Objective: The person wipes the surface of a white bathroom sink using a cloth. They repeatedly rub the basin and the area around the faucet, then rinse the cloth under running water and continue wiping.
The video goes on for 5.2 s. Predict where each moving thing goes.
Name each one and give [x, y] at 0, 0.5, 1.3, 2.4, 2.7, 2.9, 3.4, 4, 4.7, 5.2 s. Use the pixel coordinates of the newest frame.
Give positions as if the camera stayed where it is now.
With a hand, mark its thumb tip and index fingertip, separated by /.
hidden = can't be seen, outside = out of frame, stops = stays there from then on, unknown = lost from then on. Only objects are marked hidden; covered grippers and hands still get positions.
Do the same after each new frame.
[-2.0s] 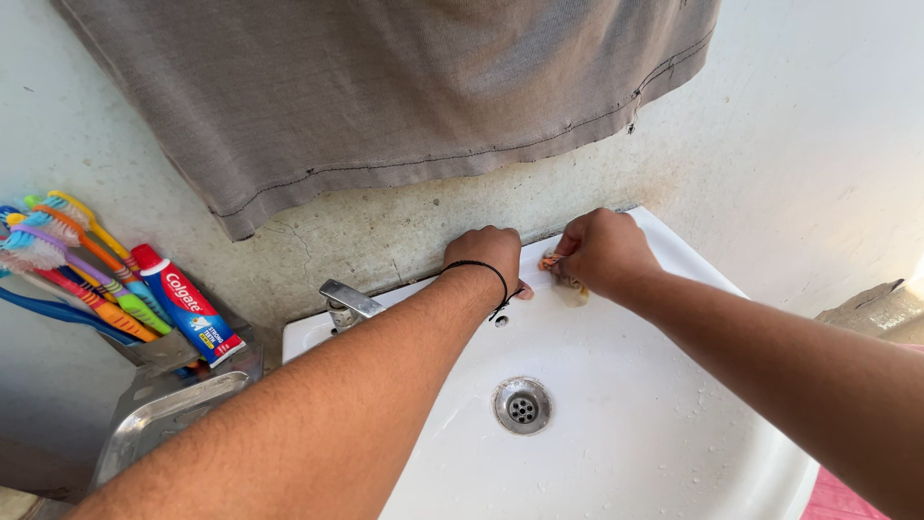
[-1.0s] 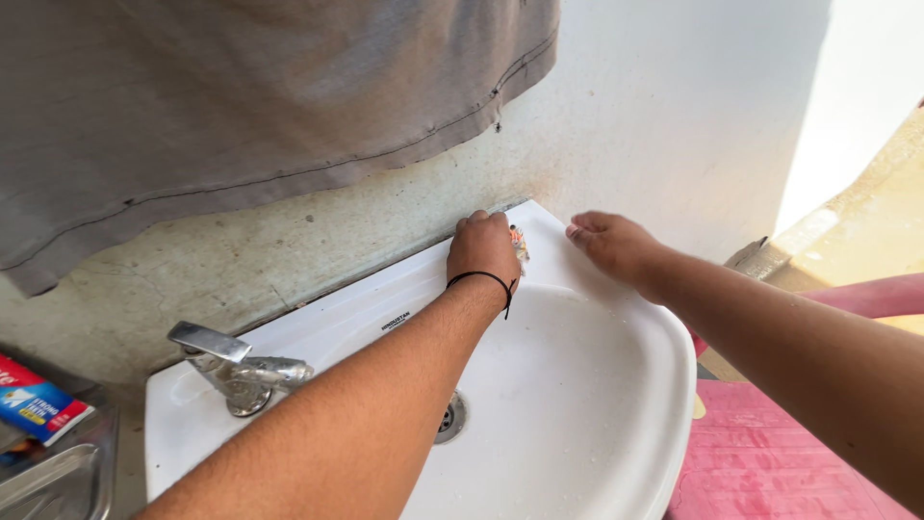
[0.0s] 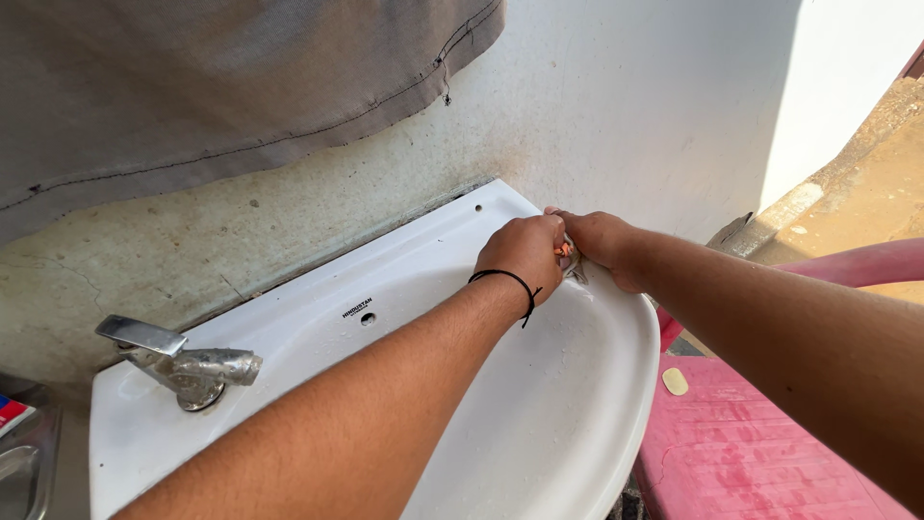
small white and orange cloth: [569, 259] [550, 240] [547, 235] [579, 267] [541, 245] [523, 257] [391, 254] [362, 282] [336, 283] [272, 330]
left hand: [559, 264]/[552, 259] [539, 246]/[535, 241] [541, 245]/[531, 240] [562, 272]/[561, 257] [539, 243]/[520, 246] [521, 239]/[520, 241] [270, 308]/[283, 303] [233, 316]/[240, 314] [157, 320]/[163, 339] [168, 321]/[180, 343]
right hand: [549, 212]/[549, 250] [559, 216]/[562, 266] [554, 223]/[544, 230] [581, 241]/[560, 241] [554, 245]/[532, 227] [521, 281]/[509, 234] [392, 242]/[387, 230] [361, 275]/[360, 257] [329, 273]/[343, 261] [279, 315]/[255, 318]

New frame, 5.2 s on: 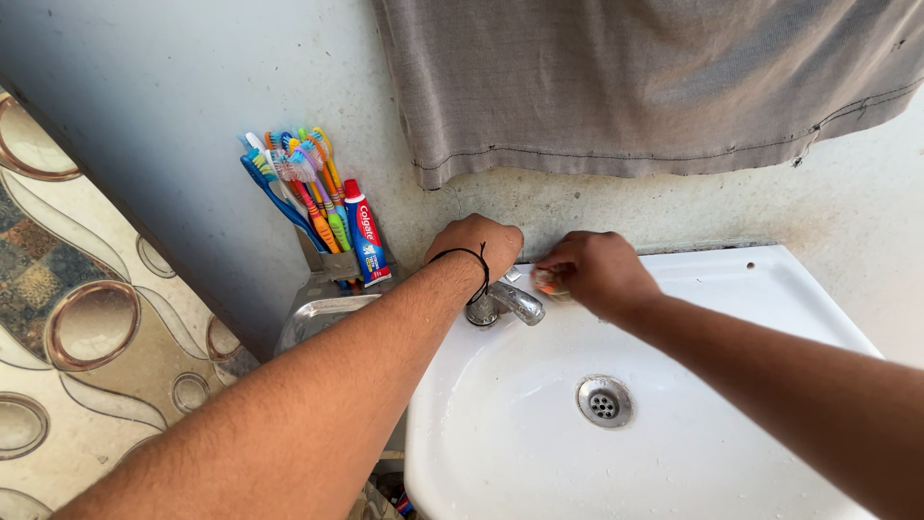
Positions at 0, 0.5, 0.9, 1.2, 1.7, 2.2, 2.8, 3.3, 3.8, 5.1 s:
small white and orange cloth: [549, 280] [556, 290] [561, 299] [573, 301] [545, 329] [512, 347] [480, 344] [451, 347] [446, 355] [437, 344]
left hand: [506, 241]/[494, 259] [510, 238]/[500, 256] [497, 227]/[487, 248] [527, 241]/[508, 275] [485, 284]/[479, 322] [523, 373]/[507, 343] [456, 360]/[439, 344] [425, 372]/[399, 358] [433, 379]/[416, 402] [441, 367]/[426, 392]
right hand: [558, 273]/[542, 266] [523, 275]/[522, 264] [565, 302]/[558, 293] [576, 306]/[563, 295] [560, 327]/[540, 310] [555, 339]/[533, 326] [520, 362]/[541, 379] [461, 353]/[455, 335] [459, 360]/[448, 350] [428, 339]/[423, 325]

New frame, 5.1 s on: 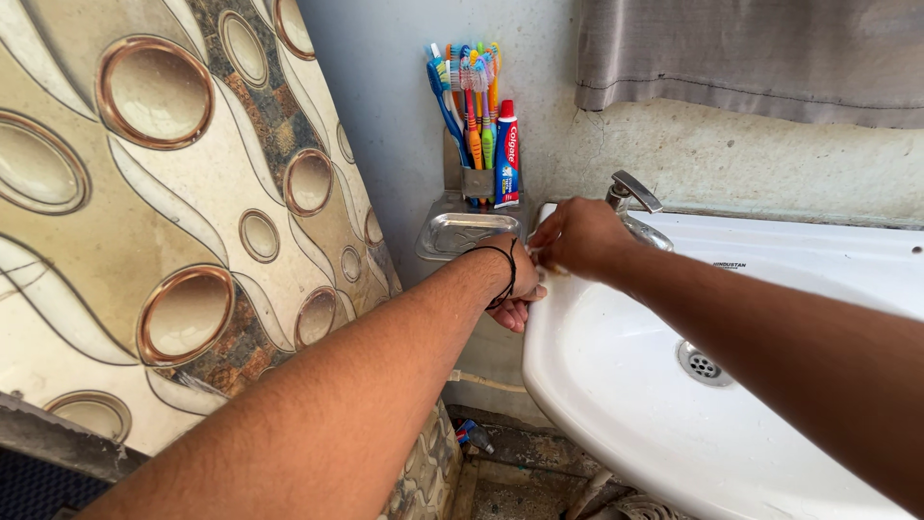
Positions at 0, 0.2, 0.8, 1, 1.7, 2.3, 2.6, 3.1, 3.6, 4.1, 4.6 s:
small white and orange cloth: [546, 267] [539, 274] [539, 240] [548, 275] [573, 338] [578, 331] [591, 391] [681, 473] [653, 460] [672, 475] [820, 513]
left hand: [544, 290]/[526, 310] [544, 293]/[528, 307] [549, 290]/[531, 311] [548, 297]/[536, 316] [558, 327]/[553, 338] [555, 329]/[552, 339] [549, 343]/[540, 339] [562, 398]/[527, 357] [558, 398]/[522, 343] [554, 394]/[526, 337] [674, 458]/[640, 439]
right hand: [540, 260]/[535, 249] [544, 265]/[541, 254] [543, 241]/[538, 232] [551, 277]/[548, 264] [568, 340]/[565, 325] [573, 328]/[570, 313] [584, 393]/[576, 373] [673, 468]/[662, 446] [651, 463]/[641, 444] [661, 471]/[657, 453] outside/[798, 504]

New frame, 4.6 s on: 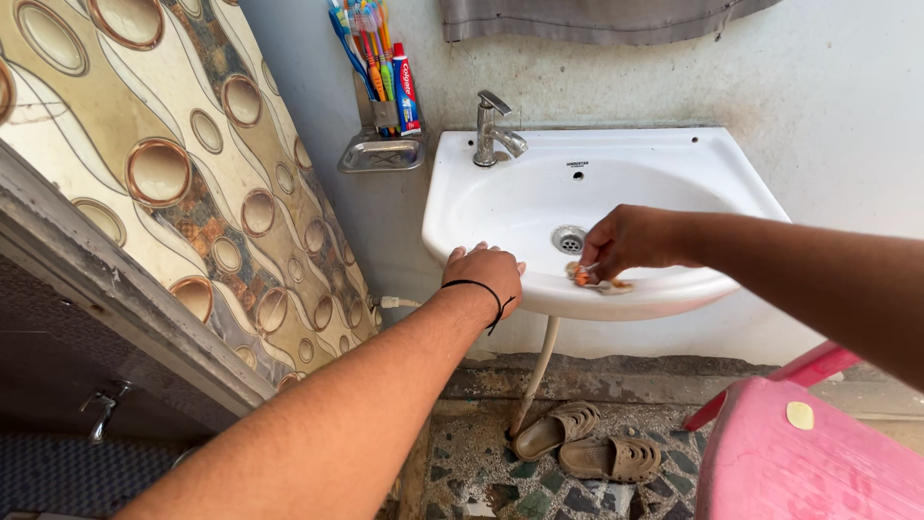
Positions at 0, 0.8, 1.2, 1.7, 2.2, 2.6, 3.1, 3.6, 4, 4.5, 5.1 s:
small white and orange cloth: [595, 279] [591, 291] [674, 309] [657, 305] [753, 295] [723, 295] [732, 297] stops
left hand: [516, 270]/[504, 275] [578, 293]/[569, 287] [660, 307]/[642, 295] [646, 314]/[627, 302] [740, 298]/[714, 278] [717, 306]/[692, 293] [727, 305]/[691, 289] [723, 299]/[686, 280] [727, 298]/[690, 282] [718, 302]/[687, 281] [724, 297]/[689, 280]
right hand: [592, 285]/[586, 280] [604, 270]/[596, 259] [729, 278]/[719, 274] [714, 273]/[700, 274] [757, 280]/[719, 263] [765, 279]/[724, 267] [756, 293]/[744, 282] [848, 287]/[848, 310] [786, 306]/[782, 285] [820, 299]/[828, 327] [796, 292]/[810, 308]

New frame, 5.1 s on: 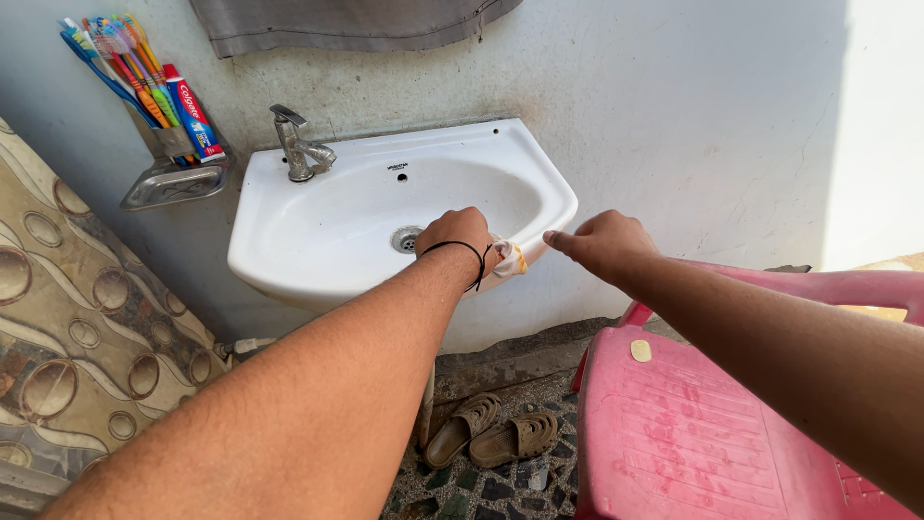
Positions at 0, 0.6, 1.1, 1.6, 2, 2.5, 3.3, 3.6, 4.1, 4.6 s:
small white and orange cloth: [510, 259] [501, 262] [480, 275] [518, 252] [511, 256] [479, 269] [382, 279] [372, 275] [351, 268] [327, 269]
left hand: [501, 261]/[475, 252] [477, 283]/[449, 263] [469, 294]/[453, 272] [473, 286]/[453, 268] [471, 289]/[452, 271] [467, 264]/[449, 270] [305, 248]/[302, 266] [301, 245]/[299, 268] [286, 238]/[306, 229] [268, 237]/[286, 208]
right hand: [556, 246]/[574, 256] [503, 252]/[504, 245] [478, 270]/[484, 260] [518, 248]/[522, 240] [515, 250]/[517, 243] [478, 260]/[477, 257] [373, 280]/[371, 276] [362, 276]/[359, 271] [340, 259]/[340, 258] [315, 263]/[317, 259]

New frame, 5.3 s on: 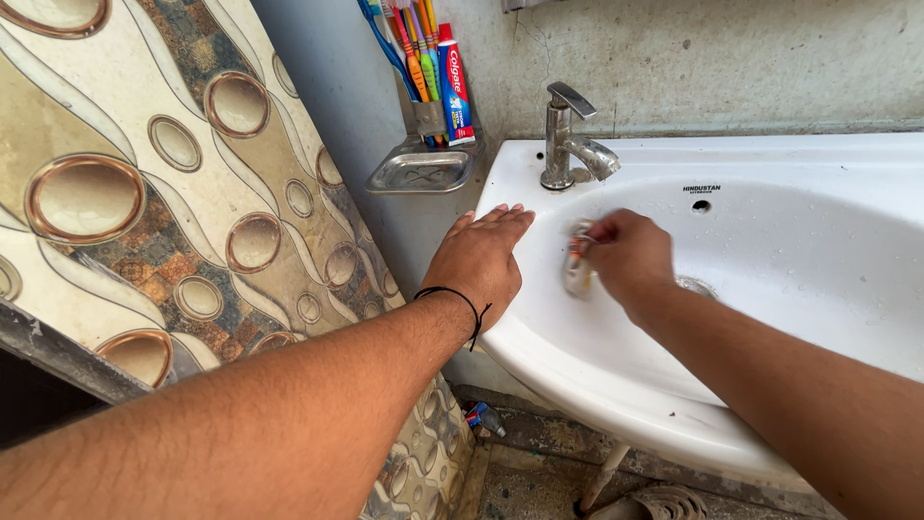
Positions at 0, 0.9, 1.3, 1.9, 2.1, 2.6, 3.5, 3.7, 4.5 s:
small white and orange cloth: [579, 263] [547, 275] [559, 268] [540, 293] [542, 310] [548, 309] [542, 255] [551, 236] [562, 217]
left hand: [502, 248]/[526, 216] [501, 247]/[524, 220] [496, 247]/[525, 219] [499, 250]/[524, 212] [503, 250]/[524, 212] [501, 257]/[523, 215] [499, 240]/[528, 215] [500, 240]/[527, 214] [509, 226]/[532, 199]
right hand: [582, 247]/[587, 247] [546, 268]/[560, 265] [557, 259]/[567, 258] [533, 286]/[538, 281] [529, 292]/[530, 284] [540, 300]/[542, 294] [548, 249]/[554, 240] [558, 224]/[564, 216] [597, 224]/[570, 183]

